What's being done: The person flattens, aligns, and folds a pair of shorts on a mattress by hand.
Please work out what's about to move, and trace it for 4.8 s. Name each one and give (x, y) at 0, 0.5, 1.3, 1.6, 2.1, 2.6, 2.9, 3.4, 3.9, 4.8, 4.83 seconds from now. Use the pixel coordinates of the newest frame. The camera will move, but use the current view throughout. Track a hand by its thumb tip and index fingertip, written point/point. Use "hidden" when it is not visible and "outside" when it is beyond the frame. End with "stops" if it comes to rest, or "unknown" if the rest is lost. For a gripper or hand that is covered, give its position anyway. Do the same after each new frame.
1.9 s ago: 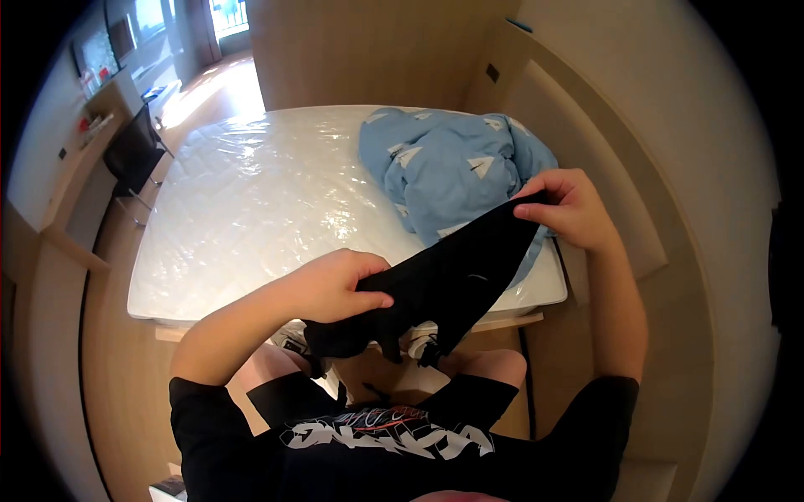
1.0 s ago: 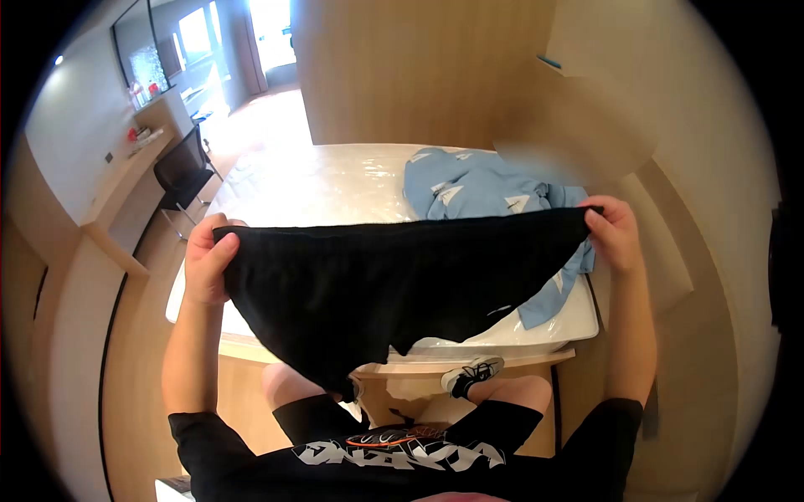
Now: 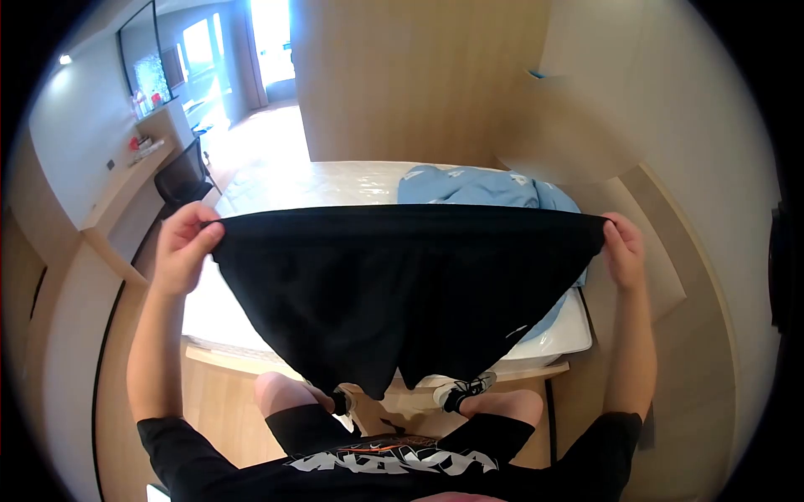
black shorts: (404, 286) (393, 302) (386, 327) (384, 324) (384, 313) (420, 347) (419, 354) (403, 361) (395, 353) (384, 352) (385, 352)
left hand: (217, 229)/(217, 229) (265, 268)/(273, 262) (336, 291)/(338, 293) (340, 294)/(340, 295) (324, 310)/(331, 307) (350, 359)/(346, 367) (386, 372)/(393, 360) (401, 390)/(405, 373) (392, 385)/(391, 365) (388, 381)/(380, 368) (389, 382)/(380, 369)
right hand: (604, 226)/(595, 220) (539, 246)/(531, 240) (439, 273)/(438, 274) (432, 278)/(432, 281) (444, 278)/(441, 277) (467, 313)/(473, 307) (449, 338)/(453, 336) (412, 376)/(414, 368) (400, 382)/(403, 370) (395, 381)/(395, 372) (396, 381)/(394, 372)

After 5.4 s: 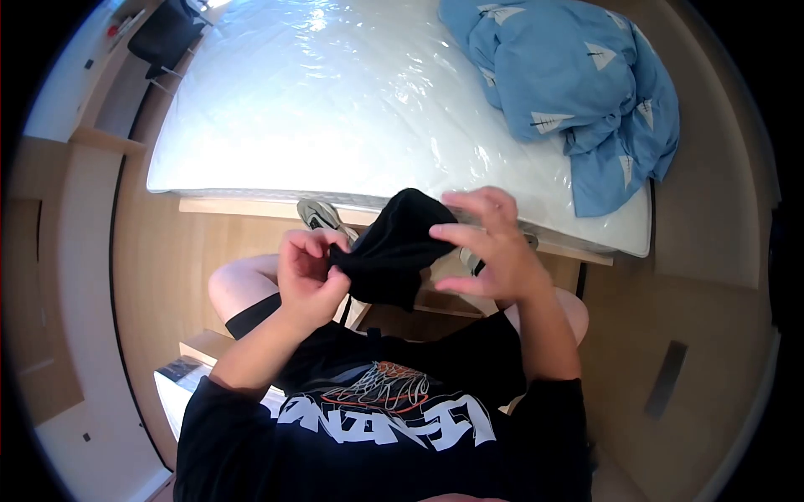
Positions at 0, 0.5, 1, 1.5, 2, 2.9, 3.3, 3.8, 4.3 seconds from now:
black shorts: (394, 246) (375, 295) (303, 494) outside outside outside outside (550, 277) (340, 80)
left hand: (338, 273)/(320, 251) (273, 287)/(259, 269) (163, 379)/(141, 387) (159, 478)/(141, 476) outside (187, 431)/(161, 408) unknown
right hand: (449, 273)/(438, 235) (453, 314)/(487, 290) (461, 499)/outside unknown

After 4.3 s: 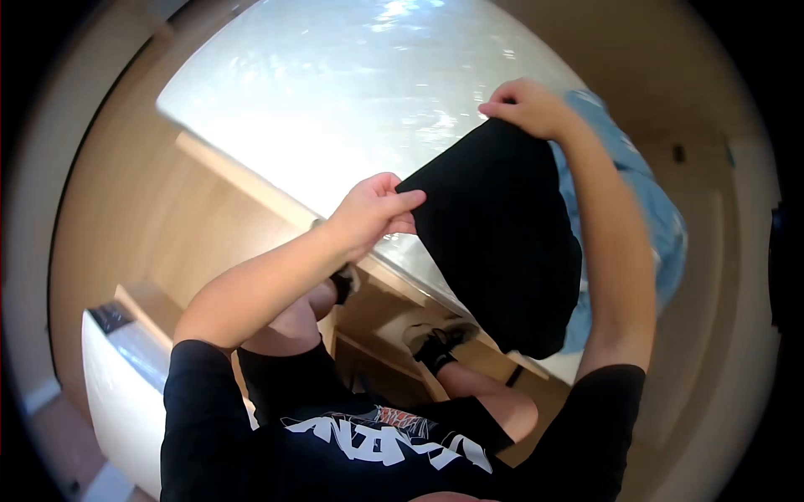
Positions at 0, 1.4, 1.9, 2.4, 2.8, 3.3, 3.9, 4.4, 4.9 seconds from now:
black shorts: (502, 226) (420, 227) (432, 238) (434, 241) (449, 250) (452, 256) (453, 256) (455, 290) (454, 253)
left hand: (420, 193)/(410, 195) (335, 180)/(323, 181) (328, 186)/(318, 185) (315, 162)/(309, 163) (336, 185)/(315, 179) (355, 147)/(352, 146) (363, 164)/(372, 158) (291, 189)/(299, 175) (362, 163)/(365, 158)
right hand: (483, 108)/(497, 112) (480, 326)/(468, 333) (475, 338)/(476, 339) (485, 333)/(482, 328) (521, 332)/(523, 341) (531, 315)/(529, 320) (533, 313)/(541, 312) (549, 380)/(559, 386) (561, 303)/(570, 300)

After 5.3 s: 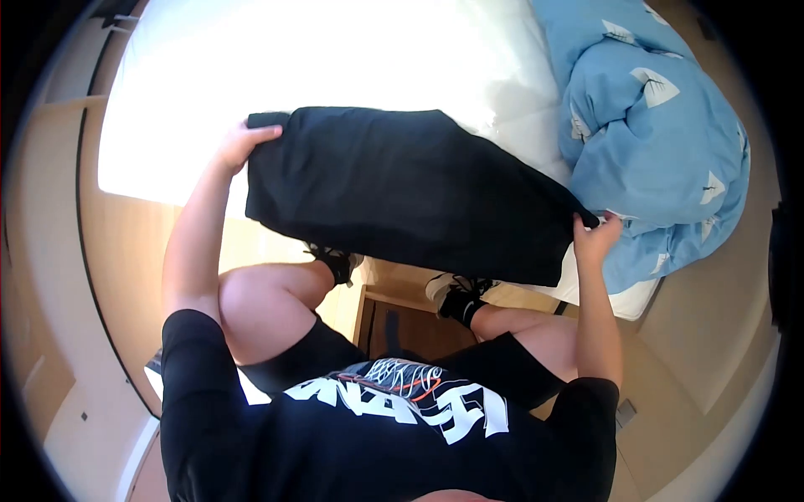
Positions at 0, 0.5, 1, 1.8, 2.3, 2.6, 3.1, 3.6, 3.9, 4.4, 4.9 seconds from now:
black shorts: (408, 191) (423, 205) (424, 209) (455, 210) (474, 208) (479, 205) (482, 215) (470, 216) (456, 209) (452, 207) (463, 202)
blue duvet with white pattern: (647, 138) (647, 138) (647, 138) (647, 138) (647, 138) (676, 159) (691, 187) stops
left hand: (279, 130)/(281, 122) (276, 222)/(281, 214) (264, 223)/(272, 212) (445, 150)/(462, 129) (459, 154)/(474, 126) (470, 163)/(489, 140) (496, 170)/(505, 163) (485, 222)/(486, 202) (482, 202)/(477, 187) (459, 142)/(457, 134) (467, 112)/(456, 113)
right hand: (586, 212)/(606, 211) (542, 278)/(537, 271) (536, 289)/(534, 286) (556, 194)/(560, 184) (567, 171)/(568, 147) (626, 151)/(628, 127) (574, 209)/(578, 201) (509, 186)/(514, 181) (512, 165)/(507, 164) (498, 182)/(496, 180) (531, 181)/(527, 174)

